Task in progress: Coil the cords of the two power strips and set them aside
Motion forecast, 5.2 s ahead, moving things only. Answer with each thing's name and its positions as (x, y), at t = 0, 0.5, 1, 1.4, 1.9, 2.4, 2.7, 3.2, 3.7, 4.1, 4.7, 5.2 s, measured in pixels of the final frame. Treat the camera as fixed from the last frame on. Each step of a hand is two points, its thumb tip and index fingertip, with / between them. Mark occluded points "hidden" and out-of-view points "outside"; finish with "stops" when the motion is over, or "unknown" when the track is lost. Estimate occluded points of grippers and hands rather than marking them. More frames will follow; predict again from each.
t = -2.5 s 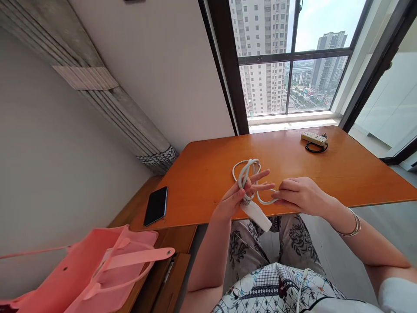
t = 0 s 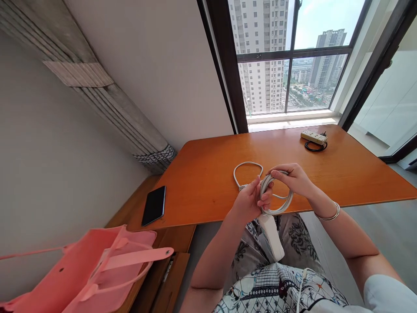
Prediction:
white power strip with grey cord: (270, 235) (270, 234) (268, 224) (270, 222) (254, 210) (254, 199) (259, 197) (253, 176) (264, 240) (261, 231) (263, 236) (264, 235)
left hand: (264, 175)/(271, 187) (266, 179)/(269, 195) (244, 174)/(244, 192) (235, 173)/(241, 193) (192, 175)/(209, 188) (227, 182)/(238, 195) (258, 193)/(267, 198) (259, 186)/(263, 186) (253, 179)/(251, 196) (258, 176)/(264, 187) (260, 180)/(261, 195) (259, 182)/(258, 197)
right hand: (269, 173)/(265, 178) (269, 177)/(267, 185) (278, 180)/(268, 183) (276, 175)/(269, 186) (281, 176)/(280, 173) (274, 194)/(267, 190) (270, 198)/(265, 200) (279, 209)/(272, 200) (270, 182)/(264, 170) (266, 179)/(266, 181) (271, 181)/(261, 177) (272, 183)/(262, 182)

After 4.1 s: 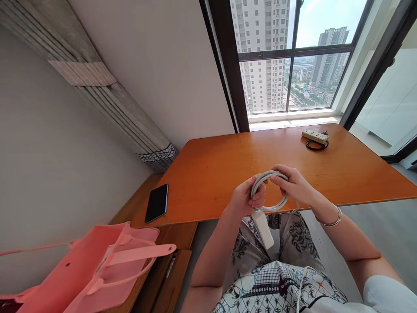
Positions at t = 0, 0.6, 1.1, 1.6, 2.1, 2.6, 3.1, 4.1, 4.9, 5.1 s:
white power strip with grey cord: (263, 228) (265, 232) (266, 231) (269, 220) (254, 199) (256, 197) (239, 193) (260, 231) (260, 222) (265, 224)
left hand: (259, 174)/(265, 185) (261, 177)/(262, 192) (261, 180)/(259, 194) (218, 167)/(225, 179) (198, 168)/(215, 183) (247, 189)/(257, 193) (278, 203)/(271, 201) (257, 189)/(263, 203) (259, 175)/(261, 179) (259, 176)/(258, 180)
right hand: (268, 177)/(267, 179) (272, 179)/(262, 174) (274, 181)/(264, 180) (280, 186)/(276, 183) (284, 190)/(276, 183) (275, 204)/(264, 203) (271, 211)/(269, 197) (279, 174)/(267, 167) (279, 169)/(270, 176) (280, 169)/(270, 177)

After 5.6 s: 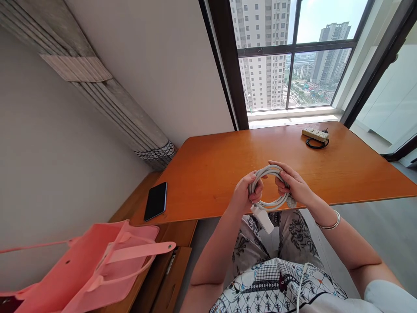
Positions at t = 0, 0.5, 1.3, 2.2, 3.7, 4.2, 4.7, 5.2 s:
white power strip with grey cord: (263, 218) (265, 221) (266, 223) (266, 227) (264, 216) (269, 221) (268, 217) (276, 220)
left hand: (259, 175)/(263, 181) (255, 173)/(261, 185) (258, 173)/(263, 186) (258, 173)/(263, 187) (248, 167)/(254, 181) (262, 176)/(265, 188) (257, 172)/(270, 194) (268, 177)/(271, 195)
right hand: (279, 171)/(268, 164) (281, 172)/(266, 167) (276, 180)/(273, 182) (278, 189)/(275, 186) (292, 193)/(293, 190) (282, 167)/(276, 186) (277, 174)/(282, 188) (274, 176)/(274, 188)

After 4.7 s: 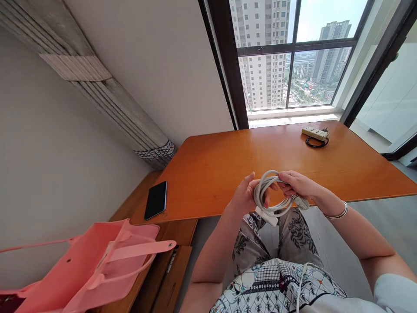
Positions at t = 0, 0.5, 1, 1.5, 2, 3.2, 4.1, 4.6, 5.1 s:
white power strip with grey cord: (267, 216) (275, 218) (275, 203) (278, 196) (281, 184) (293, 185) (343, 159) stops
left hand: (257, 171)/(269, 193) (268, 176)/(270, 194) (231, 162)/(241, 175) (238, 161)/(245, 177) (249, 168)/(255, 186) (274, 178)/(274, 183) (273, 188)/(274, 187) stops
right hand: (277, 173)/(282, 187) (273, 175)/(273, 187) (280, 205)/(276, 183) (293, 202)/(278, 194) (283, 171)/(279, 164) (289, 173)/(294, 170) (339, 151)/(342, 155) (337, 151)/(344, 146) (325, 171)/(327, 164)

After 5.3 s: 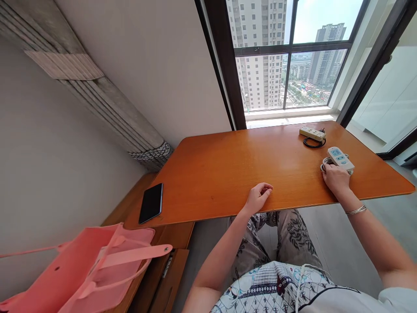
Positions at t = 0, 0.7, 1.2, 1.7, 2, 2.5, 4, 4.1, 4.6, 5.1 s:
right hand: (324, 170)/(324, 165) (278, 174)/(277, 170) stops

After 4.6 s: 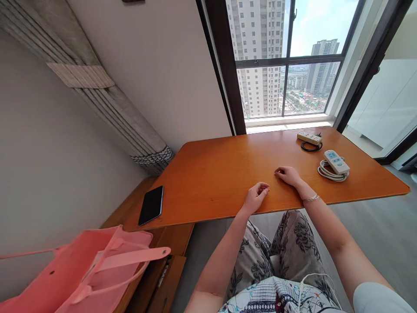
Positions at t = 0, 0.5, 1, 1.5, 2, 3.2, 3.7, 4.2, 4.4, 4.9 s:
white power strip with grey cord: (337, 163) (337, 163) (337, 163) (337, 163) (337, 163) hidden (295, 159) (280, 155) (283, 154) (276, 160)
left hand: (269, 189)/(269, 188) (269, 189)/(269, 188) (269, 189)/(269, 188) (269, 190)/(269, 189) (268, 190)/(268, 189) (269, 191)/(269, 189) (267, 189)/(266, 183) (267, 179)/(259, 169) (266, 173)/(261, 166) (262, 173)/(261, 167)

